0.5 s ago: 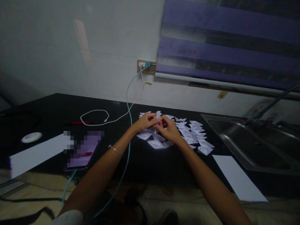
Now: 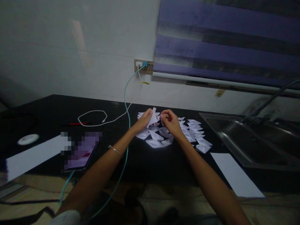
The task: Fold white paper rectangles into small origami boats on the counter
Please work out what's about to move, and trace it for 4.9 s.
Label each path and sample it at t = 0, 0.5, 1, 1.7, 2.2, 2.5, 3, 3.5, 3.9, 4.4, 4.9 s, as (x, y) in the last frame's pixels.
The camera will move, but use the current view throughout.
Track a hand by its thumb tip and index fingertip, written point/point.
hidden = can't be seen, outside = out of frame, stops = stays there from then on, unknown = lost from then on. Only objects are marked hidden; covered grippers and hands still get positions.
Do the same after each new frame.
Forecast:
white folded origami paper: (153, 117) (155, 120) (157, 126) (155, 122) (155, 120) (155, 121) (156, 122) (156, 119) (156, 122) (155, 114) (147, 110)
right hand: (160, 115)/(162, 115) (161, 116)/(160, 118) (158, 121)/(161, 124) (161, 116)/(160, 119) (158, 116)/(160, 117) (158, 117)/(159, 117) (159, 117)/(161, 118) (158, 117)/(157, 115) (159, 117)/(158, 118) (163, 115)/(164, 115) (158, 118)/(158, 118)

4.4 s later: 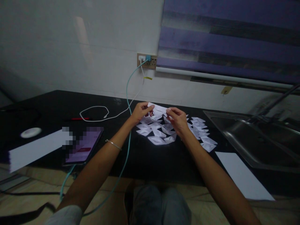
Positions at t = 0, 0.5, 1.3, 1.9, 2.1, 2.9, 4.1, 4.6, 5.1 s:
white folded origami paper: (158, 110) (149, 105) (157, 116) (159, 119) (160, 119) (160, 123) (158, 120) (163, 117) (165, 117)
left hand: (155, 107)/(152, 112) (155, 101)/(155, 111) (161, 113)/(158, 118) (162, 114)/(163, 120) (161, 116)/(159, 122) (162, 117)/(158, 123) (160, 114)/(158, 118) (162, 114)/(160, 121) (164, 115)/(161, 121)
right hand: (166, 111)/(167, 111) (161, 114)/(161, 114) (160, 114)/(160, 116) (162, 115)/(163, 118) (161, 115)/(163, 117) (163, 118)/(163, 120) (160, 114)/(159, 116) (166, 110)/(165, 112) (166, 109)/(165, 111)

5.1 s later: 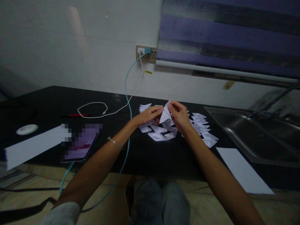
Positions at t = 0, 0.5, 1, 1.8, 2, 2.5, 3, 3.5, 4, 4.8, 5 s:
white folded origami paper: (165, 113) (164, 115) (159, 108) (161, 109) (159, 109) (162, 110) (163, 111) (161, 108) (162, 109) (161, 110) (160, 114)
right hand: (167, 104)/(166, 106) (165, 106)/(164, 107) (158, 113)/(163, 101) (165, 110)/(160, 107) (165, 112)/(159, 108) (163, 113)/(162, 101) (165, 111)/(162, 110) (164, 111)/(162, 109) (167, 110)/(163, 105) (167, 109)/(165, 101) (162, 110)/(161, 107)

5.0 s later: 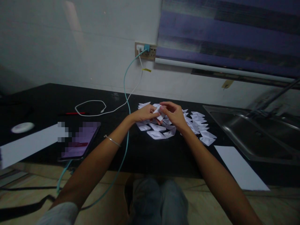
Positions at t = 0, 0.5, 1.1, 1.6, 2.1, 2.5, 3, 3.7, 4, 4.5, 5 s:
white folded origami paper: (159, 112) (162, 114) (161, 109) (161, 106) (160, 101) (161, 102) (161, 105) stops
left hand: (163, 116)/(160, 119) (165, 111)/(161, 121) (163, 107)/(159, 118) (164, 112)/(158, 118) (160, 107)/(160, 101) (158, 106)/(158, 102) (158, 105)/(155, 105) (159, 103)/(154, 104) (160, 106)/(155, 104) (159, 106)/(154, 104) (160, 105)/(158, 101)
right hand: (161, 108)/(160, 105) (162, 107)/(162, 109) (164, 107)/(165, 115) (165, 105)/(163, 109) (164, 109)/(163, 103) (165, 107)/(164, 103) (166, 106)/(165, 105) (166, 105)/(167, 107) (164, 107)/(168, 108) (165, 107)/(168, 105) (165, 105)/(168, 103)

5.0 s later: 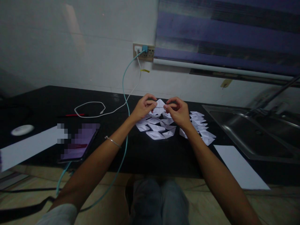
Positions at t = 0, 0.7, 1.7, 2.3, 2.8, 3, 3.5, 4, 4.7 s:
left hand: (158, 105)/(156, 102) (160, 105)/(159, 109) (159, 104)/(156, 106) (157, 104)/(156, 102) (159, 107)/(157, 105) (160, 105)/(157, 103) (159, 103)/(152, 115) (159, 107)/(156, 112) (161, 112)/(154, 118)
right hand: (164, 106)/(166, 103) (164, 104)/(163, 105) (163, 105)/(164, 107) (164, 106)/(165, 105) (161, 106)/(160, 105) (163, 105)/(162, 105) (160, 108)/(161, 107) (157, 110)/(161, 110) (155, 117)/(157, 117)

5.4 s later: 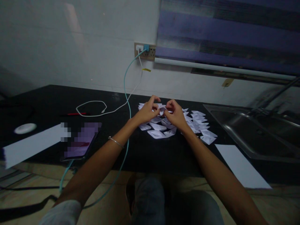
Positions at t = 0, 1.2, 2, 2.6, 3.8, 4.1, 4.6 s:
white folded origami paper: (162, 109) (159, 112) (160, 114) (161, 108) (164, 104) (163, 102) (160, 103)
left hand: (162, 111)/(161, 103) (163, 114)/(159, 124) (161, 111)/(157, 118) (165, 108)/(163, 114) (159, 99)/(158, 107) (156, 97)/(155, 98) (165, 105)/(162, 110)
right hand: (163, 110)/(167, 108) (161, 109)/(163, 108) (160, 113)/(160, 112) (163, 106)/(160, 109) (170, 100)/(167, 103) (170, 100)/(171, 101) (167, 102)/(168, 102)

